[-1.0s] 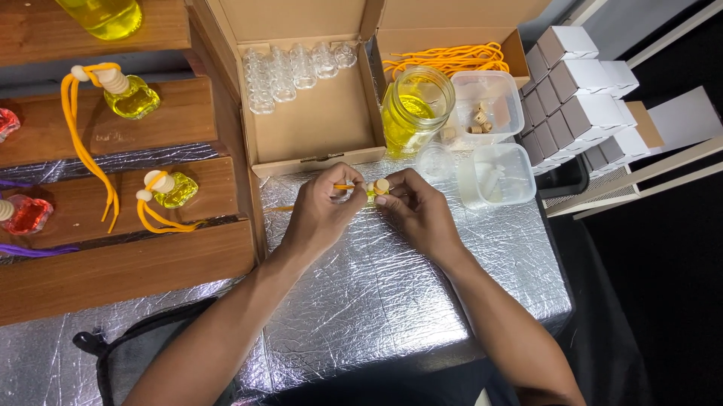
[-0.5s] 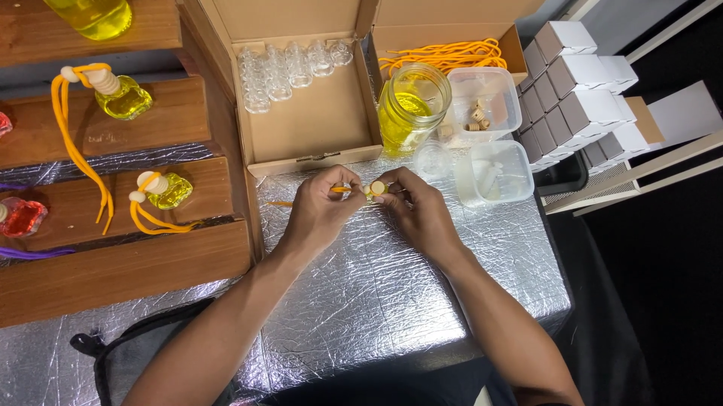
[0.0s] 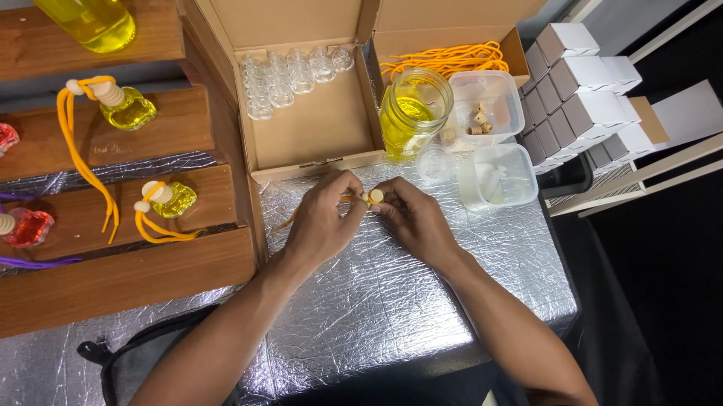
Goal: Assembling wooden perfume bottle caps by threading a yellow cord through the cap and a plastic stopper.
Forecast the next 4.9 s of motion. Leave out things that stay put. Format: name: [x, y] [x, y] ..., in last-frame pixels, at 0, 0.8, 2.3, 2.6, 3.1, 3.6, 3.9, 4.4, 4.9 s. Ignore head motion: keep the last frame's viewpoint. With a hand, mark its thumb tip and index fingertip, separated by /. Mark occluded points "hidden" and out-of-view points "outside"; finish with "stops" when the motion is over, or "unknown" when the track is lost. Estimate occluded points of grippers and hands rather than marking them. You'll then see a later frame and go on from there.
small yellow perfume bottle with wooden cap: [374, 198] [378, 198] [374, 189] [370, 198] [373, 201] [369, 203] [369, 202] [368, 188] [365, 182]
yellow-orange cord: [346, 200] [346, 198] [318, 175] [314, 174] [333, 180] [320, 176] [320, 175] [316, 175] [311, 176]
left hand: [357, 200]/[359, 201] [368, 201]/[367, 203] [356, 181]/[361, 188] [361, 184]/[360, 192] [370, 190]/[364, 208] [359, 186]/[364, 204] [356, 188]/[364, 202] [350, 180]/[359, 197] [353, 207]/[353, 186]
right hand: [370, 205]/[369, 194] [377, 203]/[379, 191] [378, 203]/[385, 185] [372, 208]/[376, 191] [368, 204]/[367, 188] [359, 199]/[362, 195] [359, 200]/[362, 193] [370, 199]/[374, 181] [374, 189]/[376, 177]

